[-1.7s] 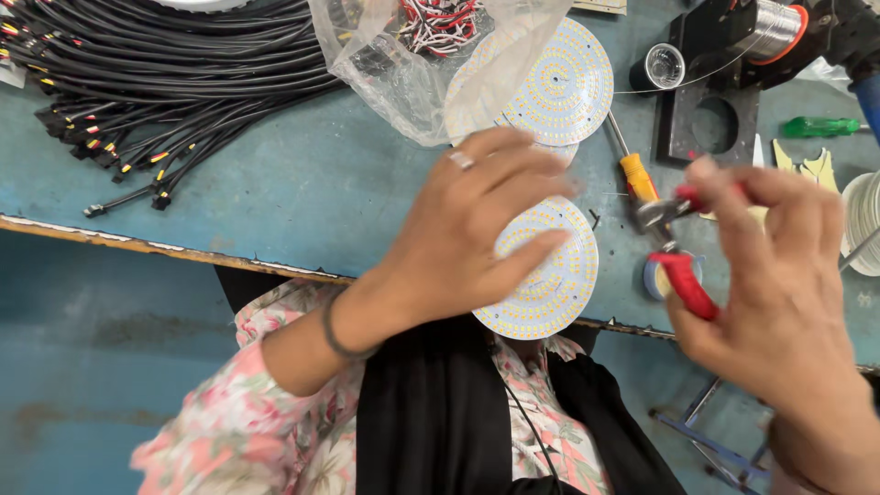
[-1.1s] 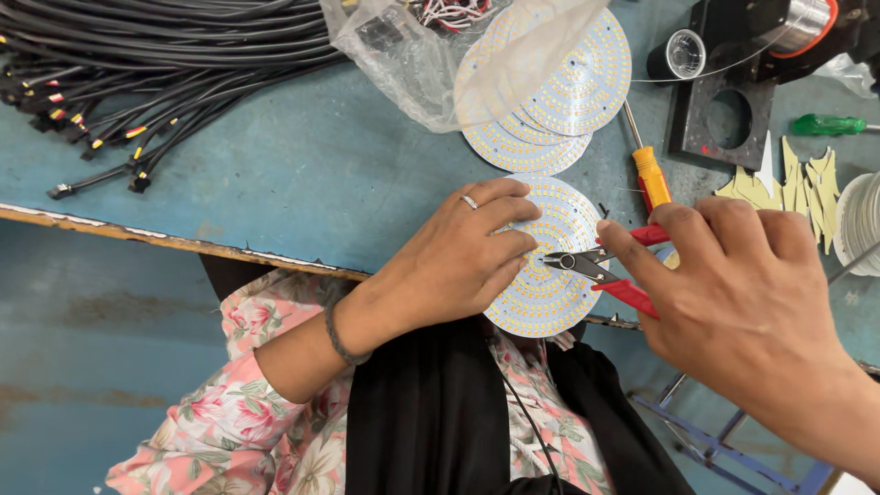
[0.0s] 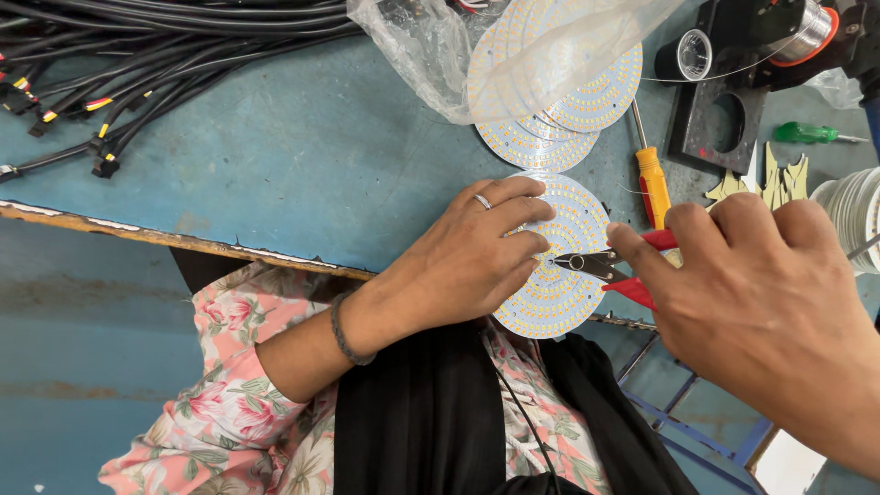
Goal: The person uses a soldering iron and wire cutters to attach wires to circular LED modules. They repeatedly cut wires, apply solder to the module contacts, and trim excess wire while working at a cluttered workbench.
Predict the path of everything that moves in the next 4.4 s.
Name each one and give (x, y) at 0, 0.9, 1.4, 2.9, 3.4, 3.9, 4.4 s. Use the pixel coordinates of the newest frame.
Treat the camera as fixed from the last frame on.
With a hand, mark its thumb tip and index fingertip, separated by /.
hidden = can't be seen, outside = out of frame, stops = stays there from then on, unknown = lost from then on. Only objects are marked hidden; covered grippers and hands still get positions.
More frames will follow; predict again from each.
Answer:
red-handled wire cutters: (616, 265) (626, 261) (766, 271) outside outside outside (838, 164)
small stack of round LED boards: (555, 80) (555, 80) (555, 80) (723, 141) (755, 149) (724, 141) (707, 146)
clear plastic bag of short wires: (474, 44) (474, 44) (474, 44) (474, 44) (524, 2) outside outside
left hand: (532, 264)/(538, 246) (551, 250)/(555, 236) (592, 272)/(601, 256) (757, 238)/(753, 199) (775, 111)/(735, 83) (713, 145)/(669, 115) (731, 121)/(701, 69)
right hand: (652, 279)/(623, 226) (680, 271)/(641, 214) (777, 306)/(779, 229) (856, 448)/outside outside (879, 138)/(866, 98) (850, 158)/(827, 127)

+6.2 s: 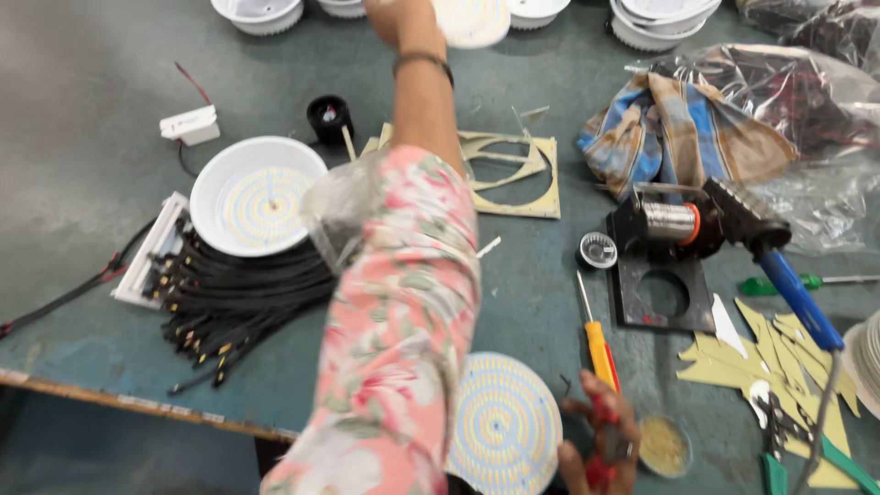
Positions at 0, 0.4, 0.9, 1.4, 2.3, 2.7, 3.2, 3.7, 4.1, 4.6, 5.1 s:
red-handled wire cutters: (602, 437) (601, 451) (600, 470) (599, 491) (449, 265) (456, 264) stops
small stack of round LED boards: (470, 16) (397, 63) (420, 44) (390, 113) (390, 113) (390, 113) (390, 113) hidden hidden hidden hidden
short thin wire piece: hidden hidden hidden hidden hidden (519, 317) (560, 348) (553, 461) (558, 466) (566, 478) (549, 489)
left hand: outside (374, 45)/(341, 60) (412, 31)/(379, 37) (605, 214)/(628, 152) (489, 330)/(493, 324) (478, 304)/(482, 298) (485, 393)/(491, 382) (544, 488)/(543, 461) (552, 477)/(548, 467) (551, 491)/(548, 479) (536, 489)/(537, 479)
right hand: (566, 441)/(606, 398) (553, 396)/(570, 358) (562, 407)/(581, 366) (557, 473)/(604, 441) (452, 288)/(454, 249) (524, 325)/(530, 314) (577, 372)/(565, 349) (579, 458)/(573, 445) (574, 468)/(570, 457) (580, 480)/(582, 471) outside/(700, 462)

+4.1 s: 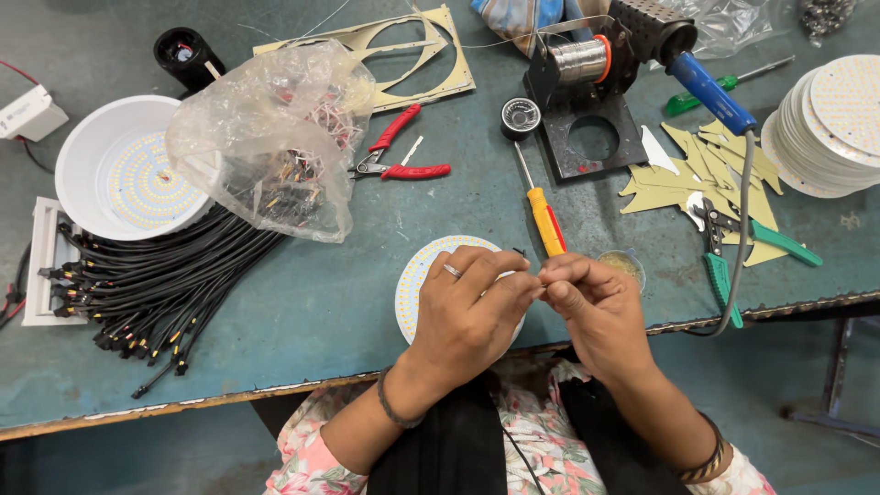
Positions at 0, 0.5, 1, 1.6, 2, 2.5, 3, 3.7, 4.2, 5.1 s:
small blue tub of flux: (620, 271) (620, 271) (620, 271) (568, 297) (566, 299) (569, 302) (565, 304) (558, 308) (603, 268) (608, 250)
short thin wire piece: (540, 286) (550, 293) (536, 303) (538, 294) (546, 290) (551, 294) (532, 285) (525, 284) (497, 276) hidden
left hand: (535, 290)/(528, 281) (537, 302)/(532, 293) (524, 308)/(522, 299) (528, 309)/(525, 299) (541, 305)/(538, 293) (544, 308)/(541, 298) (519, 291)/(518, 288) (513, 288)/(519, 285) (485, 283)/(496, 282) (443, 304)/(440, 294)
right hand: (558, 288)/(551, 281) (565, 296)/(565, 287) (591, 319)/(668, 245) (550, 324)/(653, 288) (544, 329)/(642, 299) (547, 334)/(645, 306) (551, 343)/(655, 244) (551, 343)/(628, 239) (586, 301)/(663, 225) (696, 164)/(727, 126)

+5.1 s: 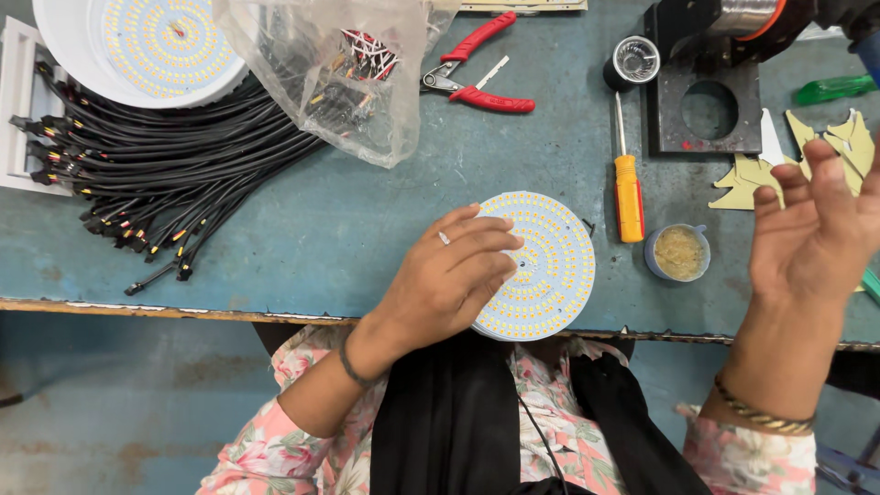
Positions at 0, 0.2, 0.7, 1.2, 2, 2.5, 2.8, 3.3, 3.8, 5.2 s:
blue-handled soldering iron: (869, 52) (869, 52) outside (861, 286) (846, 297) (877, 299) (867, 300) (869, 314) (863, 303) (849, 311)
left hand: (505, 278)/(506, 267) (503, 274)/(504, 263) (500, 274)/(499, 268) (479, 200)/(477, 188) unknown
right hand: (825, 181)/(872, 144) (830, 142)/(865, 128) (868, 57)/outside outside outside/(847, 303) outside outside/(879, 290) outside outside/(875, 308) outside/(863, 314)

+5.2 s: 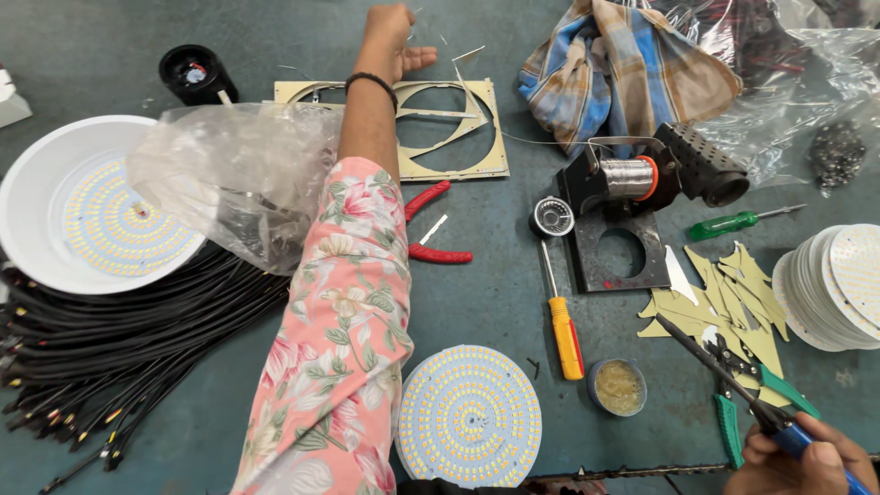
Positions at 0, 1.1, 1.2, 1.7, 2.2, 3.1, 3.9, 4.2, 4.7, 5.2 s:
blue-handled soldering iron: (791, 436) (800, 453) (814, 464) (781, 486) outside outside outside outside outside outside
strand of solder wire: (461, 76) (493, 141) (543, 194) (494, 438) (519, 420) (529, 431) (534, 443) (536, 443) (536, 454) (538, 459)
left hand: outside/(418, 3) (482, 74)/(490, 66) (518, 218)/(511, 212) (456, 443)/(451, 446) (474, 426)/(467, 433) (487, 432)/(479, 435) stops
right hand: (822, 448)/(803, 439) (828, 476)/(804, 457) (845, 490)/(819, 468) (822, 487)/(793, 478) outside/(801, 491) outside outside outside outside outside

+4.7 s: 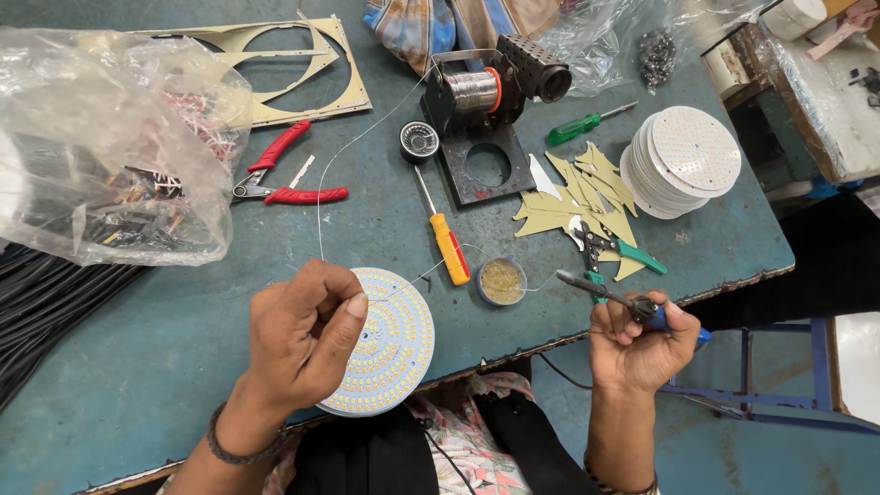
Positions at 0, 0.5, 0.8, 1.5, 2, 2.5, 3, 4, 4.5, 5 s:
blue-handled soldering iron: (655, 315) (650, 315) (649, 316) (645, 301) (621, 298) (576, 297) (602, 306) (555, 332) (540, 331) (528, 326)
strand of solder wire: (399, 289) (398, 289) (405, 277) (219, 231) (244, 233) stops
left hand: (359, 297)/(352, 302) (358, 294)/(352, 302) (352, 283)/(345, 290) (257, 285)/(242, 285) (357, 344)/(350, 333) (360, 346)/(356, 335) (359, 340)/(363, 326) (370, 339)/(362, 335) stops
right hand: (674, 307)/(656, 303) (669, 307)/(651, 303) (667, 306)/(648, 304) (662, 294)/(637, 301) (642, 288)/(612, 302) (599, 287)/(566, 294) (630, 295)/(596, 307) (545, 320)/(582, 297) (518, 318)/(538, 304) (505, 322)/(533, 310)

